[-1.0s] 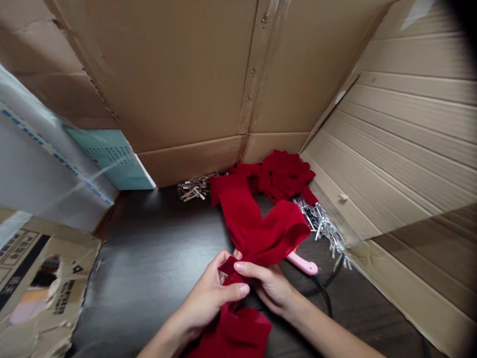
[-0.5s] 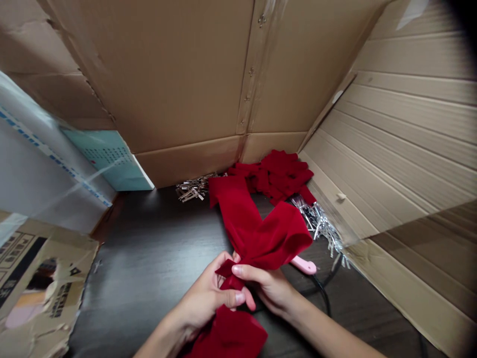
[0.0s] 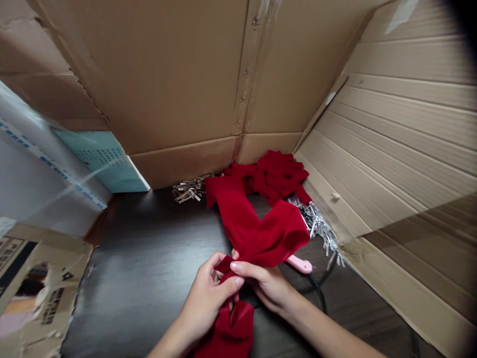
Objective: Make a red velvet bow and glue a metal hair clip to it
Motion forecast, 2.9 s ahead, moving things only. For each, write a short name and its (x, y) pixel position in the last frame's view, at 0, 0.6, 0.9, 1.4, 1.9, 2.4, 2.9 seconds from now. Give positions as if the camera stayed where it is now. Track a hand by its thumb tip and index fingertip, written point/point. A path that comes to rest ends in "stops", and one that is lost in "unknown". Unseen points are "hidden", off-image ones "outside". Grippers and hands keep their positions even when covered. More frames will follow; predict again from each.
small red velvet strip: (225, 266) (227, 266) (225, 264) (225, 262) (228, 262) (229, 265) (235, 268)
left hand: (247, 275)/(236, 272) (243, 273)/(227, 283) (238, 268)/(233, 277) (240, 269)/(234, 276) (236, 267)/(225, 276) (238, 269)/(224, 277) (241, 270)/(230, 280)
right hand: (234, 265)/(235, 259) (236, 268)/(235, 268) (234, 264)/(234, 263) (232, 258)/(236, 270) (234, 260)/(234, 264) (236, 264)/(235, 262) (240, 263)/(239, 261)

